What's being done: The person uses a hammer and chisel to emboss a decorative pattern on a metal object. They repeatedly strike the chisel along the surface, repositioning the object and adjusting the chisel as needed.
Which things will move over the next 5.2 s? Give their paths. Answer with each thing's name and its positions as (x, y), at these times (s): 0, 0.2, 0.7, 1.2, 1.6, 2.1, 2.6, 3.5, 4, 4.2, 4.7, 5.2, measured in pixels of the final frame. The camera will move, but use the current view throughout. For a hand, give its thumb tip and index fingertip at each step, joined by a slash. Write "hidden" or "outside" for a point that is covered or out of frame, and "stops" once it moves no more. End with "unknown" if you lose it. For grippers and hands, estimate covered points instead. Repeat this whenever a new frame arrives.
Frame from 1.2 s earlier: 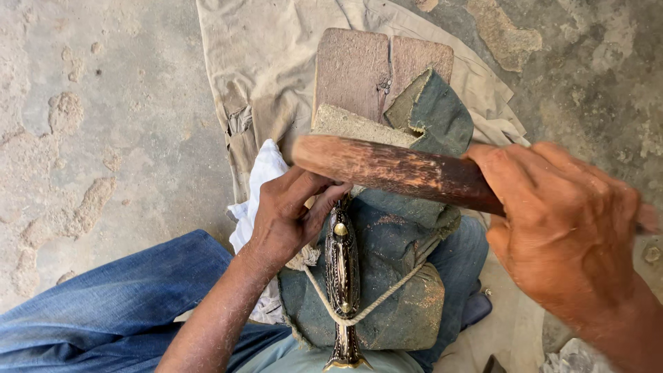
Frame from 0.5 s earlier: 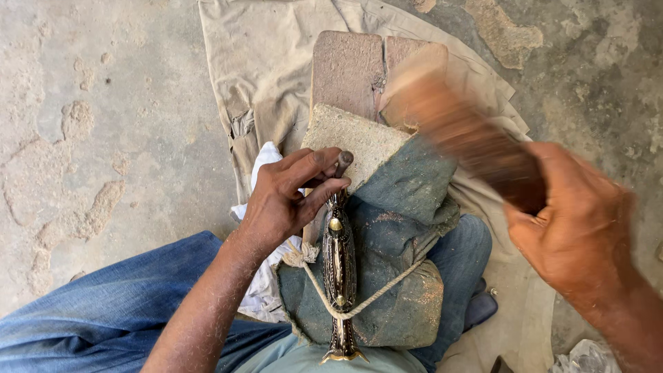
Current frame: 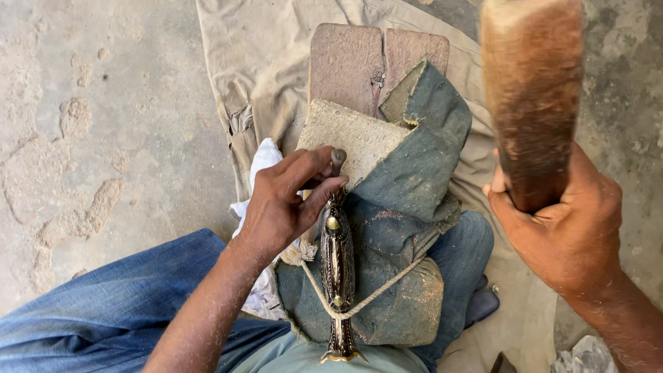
wooden mallet stick: (532, 104) (448, 141) (475, 119) (461, 144) (459, 116) (437, 165) (488, 110) (427, 147) (447, 127) (565, 111) (462, 137) (465, 175)
small metal chisel: (336, 166) (335, 173) (332, 170) (336, 181) (329, 175) (328, 177) (335, 178) (328, 175) (330, 179) (335, 181) (329, 175) (343, 172)
left hand: (342, 184)/(336, 156) (342, 187)/(335, 161) (337, 191)/(333, 161) (338, 199)/(335, 170) (336, 190)/(330, 167) (336, 192)/(326, 170) (337, 200)/(334, 168) (339, 193)/(328, 172) (338, 199)/(334, 171) (338, 202)/(336, 173) (341, 193)/(336, 164) (341, 193)/(344, 161)
right hand: (494, 190)/(507, 156) (502, 183)/(498, 141) (502, 187)/(512, 146) (501, 187)/(504, 146) (490, 193)/(496, 162) (506, 185)/(495, 137) (488, 193)/(488, 157) (499, 184)/(489, 146) (503, 193)/(503, 166) (483, 175)/(481, 133) (513, 197)/(513, 150) (497, 239)/(509, 169)

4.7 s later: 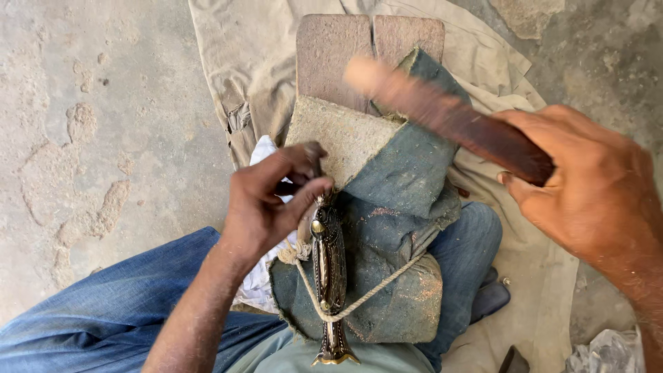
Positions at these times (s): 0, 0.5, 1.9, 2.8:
wooden mallet stick: (456, 119) (456, 159) hidden hidden
engraved brass vase: (328, 273) (328, 273) (330, 278) (363, 267)
left hand: (329, 184)/(322, 154) (327, 184)/(328, 150) (364, 309)/(347, 270) (340, 292)/(320, 253)
right hand: (513, 181)/(510, 130) (494, 226)/(501, 150) (449, 329)/(456, 315) (374, 343)/(377, 322)

